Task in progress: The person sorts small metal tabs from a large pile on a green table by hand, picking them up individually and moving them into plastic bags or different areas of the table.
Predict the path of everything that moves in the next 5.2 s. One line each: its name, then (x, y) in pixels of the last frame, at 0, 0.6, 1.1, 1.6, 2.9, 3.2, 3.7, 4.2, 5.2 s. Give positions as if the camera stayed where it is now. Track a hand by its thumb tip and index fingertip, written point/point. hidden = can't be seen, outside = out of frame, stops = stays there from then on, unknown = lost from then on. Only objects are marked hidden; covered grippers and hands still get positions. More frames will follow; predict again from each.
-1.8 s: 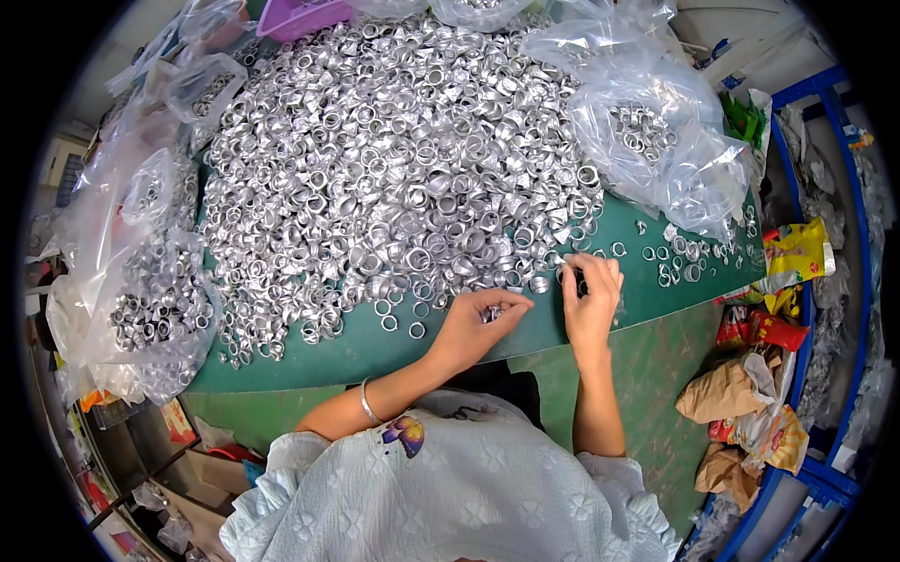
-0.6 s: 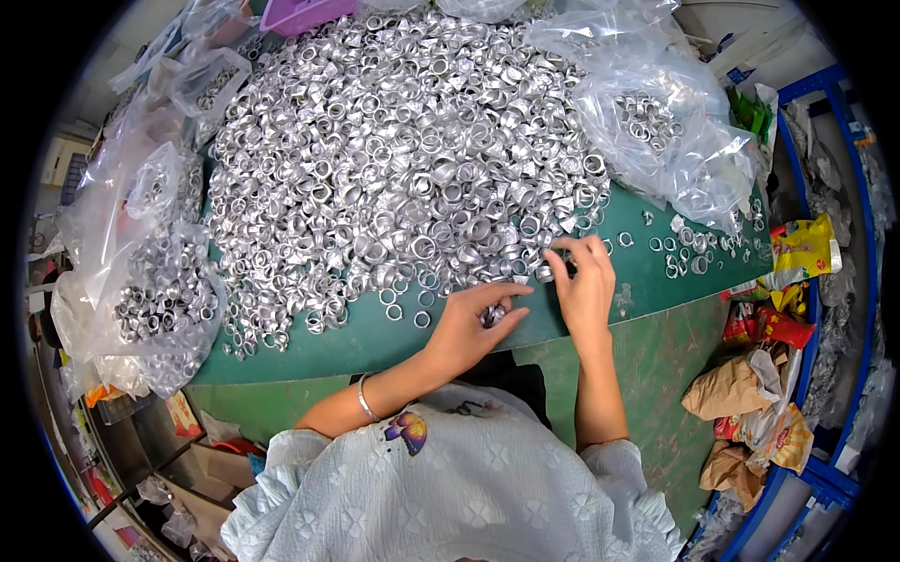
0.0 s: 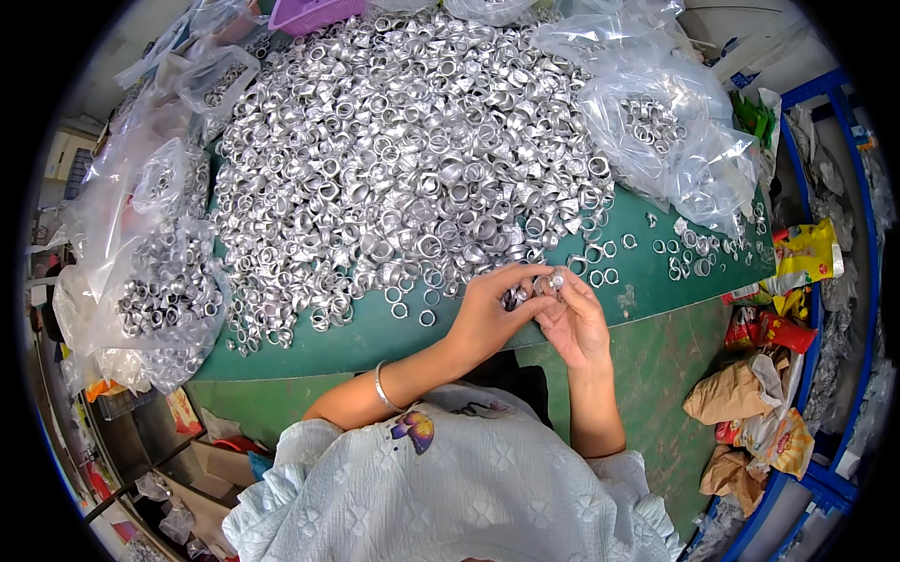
bunch of silver metal rings: (515, 296) (497, 293) (502, 309) (497, 317) hidden (530, 287) (499, 304) (496, 292) hidden
bunch of silver metal rings: (550, 285) (578, 294) (554, 314) (541, 314) (576, 288) (572, 295) (582, 315) (573, 282) hidden
left hand: (544, 303)/(548, 271) (527, 295)/(534, 293) (519, 308)/(526, 289) (524, 314)/(533, 294) (546, 266)/(556, 246) (560, 302)/(576, 272) (527, 297)/(537, 293) (521, 299)/(527, 276) (448, 243)/(443, 228)
right hand: (566, 276)/(555, 274) (576, 283)/(570, 278) (557, 285)/(551, 287) (555, 295)/(539, 301) (573, 272)/(564, 270) (570, 288)/(563, 285) (584, 289)/(569, 283) (543, 269)/(547, 256) (503, 253)/(516, 229)

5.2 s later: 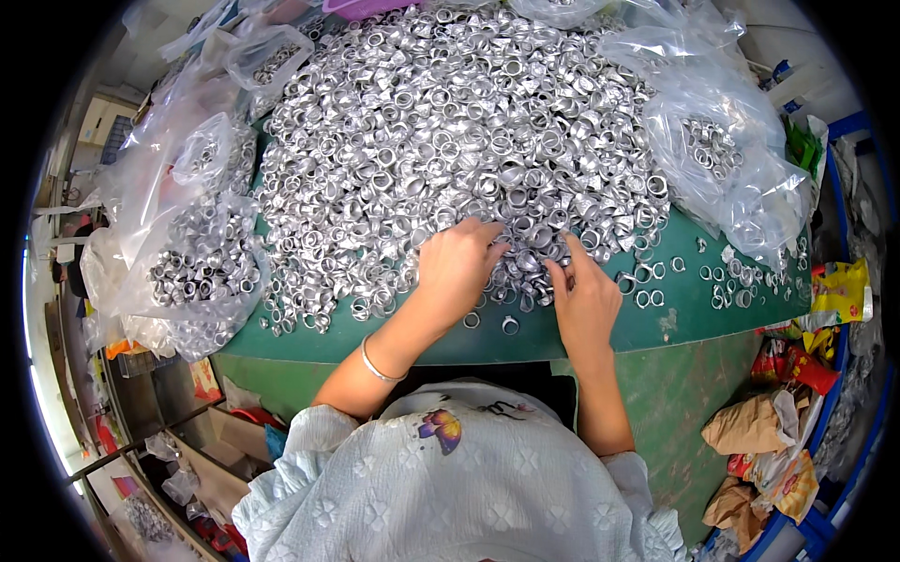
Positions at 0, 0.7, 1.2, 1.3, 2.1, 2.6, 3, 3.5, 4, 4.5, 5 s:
bunch of silver metal rings: hidden (499, 319) (496, 338) (496, 338) (469, 311) (453, 295) (454, 333) (458, 341) (447, 335) (442, 326) (462, 339)
bunch of silver metal rings: hidden hidden (550, 345) (549, 346) (557, 330) (561, 322) (545, 349) (539, 353) (572, 338) (538, 317) (522, 354)
left hand: (500, 247)/(497, 230) (533, 322)/(540, 290) (522, 334)/(540, 307) (521, 333)/(539, 306) (501, 314)/(497, 298) (483, 293)/(485, 290) (480, 303)/(490, 307) (486, 312)/(499, 319) (461, 310)/(472, 316) (475, 325)/(480, 310) (500, 345)/(504, 318)
right hand: (555, 263)/(571, 240) (560, 304)/(536, 311) (551, 313)/(527, 319) (550, 312)/(528, 320) (559, 320)/(558, 312) (542, 302)/(548, 300) (539, 310)/(530, 318) (531, 315)/(525, 322) (581, 315)/(564, 317) (507, 299)/(511, 298) (515, 318)/(504, 328)

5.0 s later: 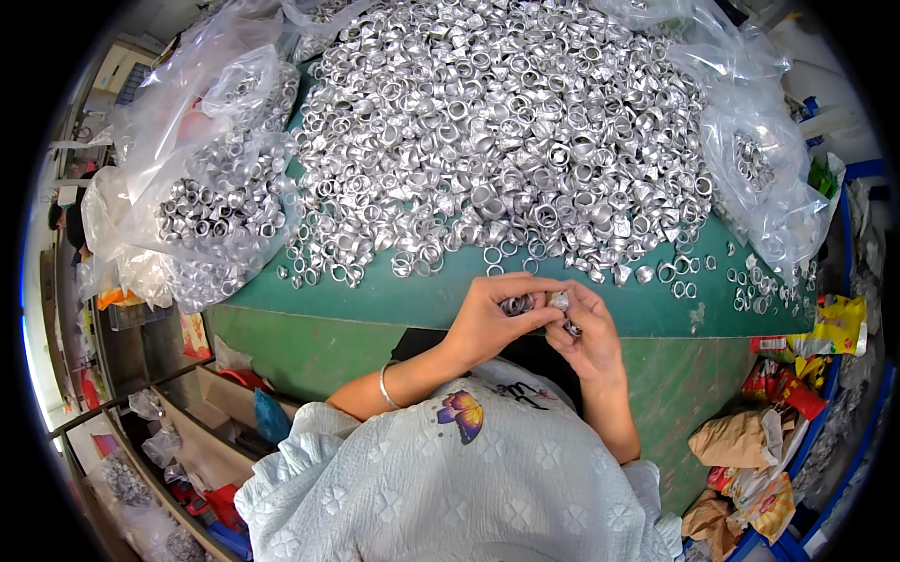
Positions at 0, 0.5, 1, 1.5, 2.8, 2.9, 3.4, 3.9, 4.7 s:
bunch of silver metal rings: (515, 305) (504, 287) (494, 247) (474, 239) hidden hidden hidden hidden hidden
bunch of silver metal rings: (571, 327) (562, 312) (590, 264) hidden (584, 298) hidden hidden hidden (602, 307)
left hand: (554, 315)/(561, 288) (543, 296)/(545, 268) (531, 253)/(533, 240) (503, 239)/(504, 234) (508, 266)/(509, 252) (497, 276)/(498, 262) (482, 272)/(485, 260) (521, 272)/(526, 257) (529, 247)/(525, 242)
right hand: (568, 290)/(555, 299) (557, 275)/(545, 280) (573, 229)/(563, 241) (505, 188)/(513, 201) (568, 282)/(576, 271) (560, 285)/(569, 274) (533, 280)/(544, 275) (540, 281)/(548, 280) (574, 292)/(574, 285)

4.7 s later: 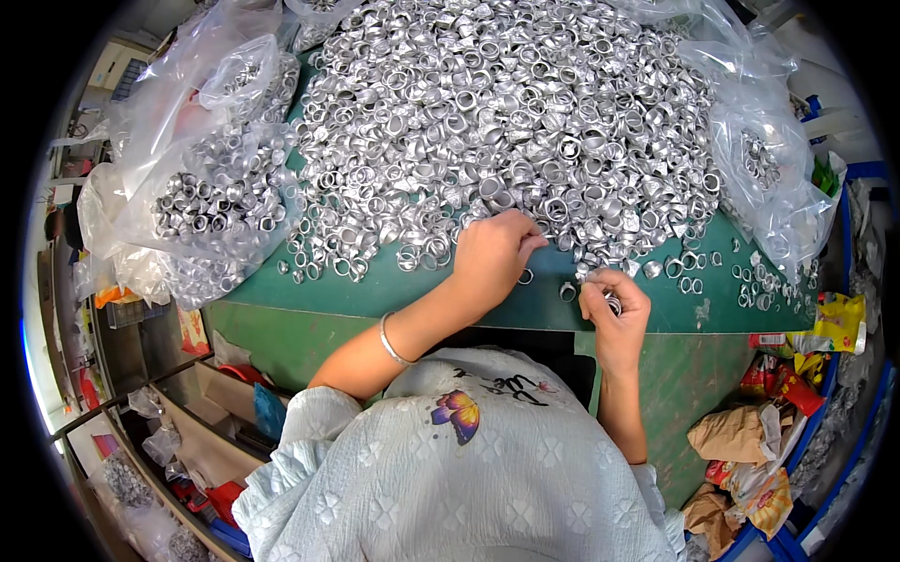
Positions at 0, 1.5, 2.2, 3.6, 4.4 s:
bunch of silver metal rings: hidden (499, 276) (482, 252) (495, 284) (499, 288)
bunch of silver metal rings: (612, 302) (599, 322) (604, 258) (602, 265) (605, 300)
left hand: (538, 240)/(534, 235) (535, 258)/(538, 272) (519, 248)/(521, 255) (526, 240)/(538, 263) (526, 251)/(540, 265)
right hand: (584, 286)/(584, 279) (568, 287)/(607, 267) (569, 234)/(557, 218) (562, 258)/(555, 249) (560, 287)/(572, 278)

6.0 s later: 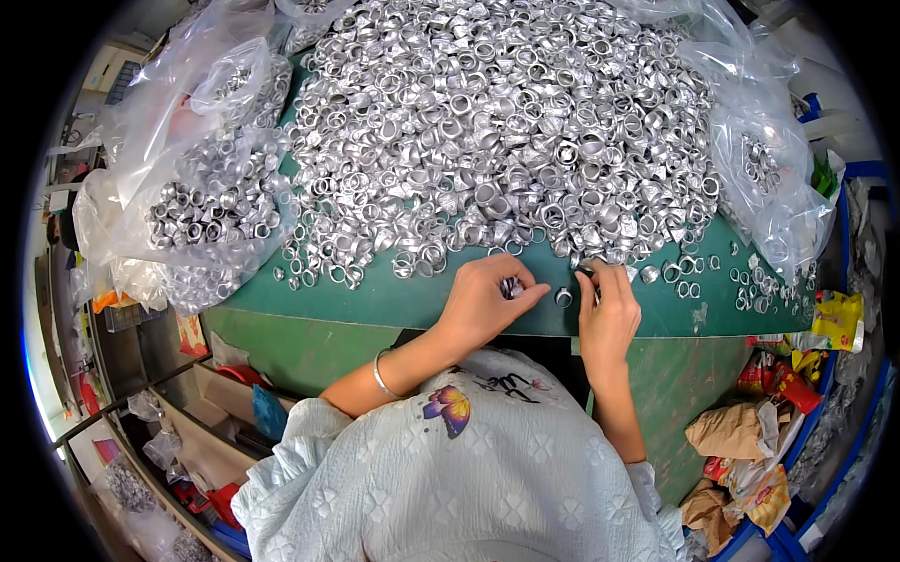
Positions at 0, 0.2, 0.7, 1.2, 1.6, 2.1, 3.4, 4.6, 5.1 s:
bunch of silver metal rings: (510, 288) hidden hidden hidden hidden (534, 265) (524, 285) (429, 232) (492, 286)
bunch of silver metal rings: (595, 291) (598, 295) (605, 304) (603, 311) (610, 318) (607, 320) (607, 313) (604, 300) (627, 312)
left hand: (537, 289)/(531, 281) (541, 274)/(546, 263) (539, 268)/(554, 253) (546, 272)/(555, 258) (554, 266)/(561, 253) (563, 271)/(569, 260) (555, 285)/(565, 285) (441, 184)/(461, 198) (522, 283)/(528, 271)
right hand: (583, 275)/(592, 266) (577, 273)/(587, 265) (609, 270)/(599, 278) (604, 281)/(593, 284) (613, 287)/(603, 289) (609, 287)/(598, 288) (621, 292)/(603, 287) (619, 267)/(604, 287) (604, 290)/(599, 284)

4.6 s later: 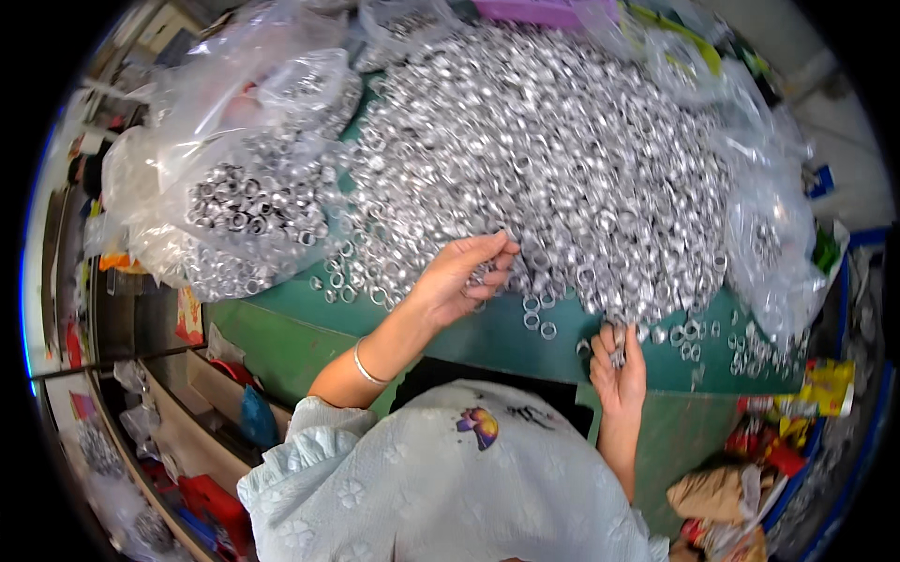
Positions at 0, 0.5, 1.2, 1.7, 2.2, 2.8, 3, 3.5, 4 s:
bunch of silver metal rings: (480, 273) (524, 330) (561, 307) (538, 345) (434, 222) (328, 105) (462, 259) (476, 338) (429, 335)
bunch of silver metal rings: (617, 354) (636, 366) (631, 362) (602, 355) (595, 340) (622, 342) (622, 351) (604, 365) (597, 352)
silver metal ring: hidden (550, 330) (591, 312) (582, 330) hidden hidden hidden hidden hidden
left hand: (498, 231)/(513, 247) (550, 330)/(556, 320) (589, 309)/(585, 312) (571, 325)/(569, 337) (327, 101)/(336, 106) (358, 96)/(357, 101) (491, 252)/(487, 249) (495, 333)/(491, 329) (451, 326)/(444, 318)
right hand: (634, 326)/(619, 343) (618, 345)/(615, 340) (614, 339)/(616, 336) (575, 345)/(586, 318) (577, 330)/(578, 323) (601, 325)/(607, 335) (605, 331)/(618, 331) (586, 352)/(596, 349) (577, 339)/(587, 327)

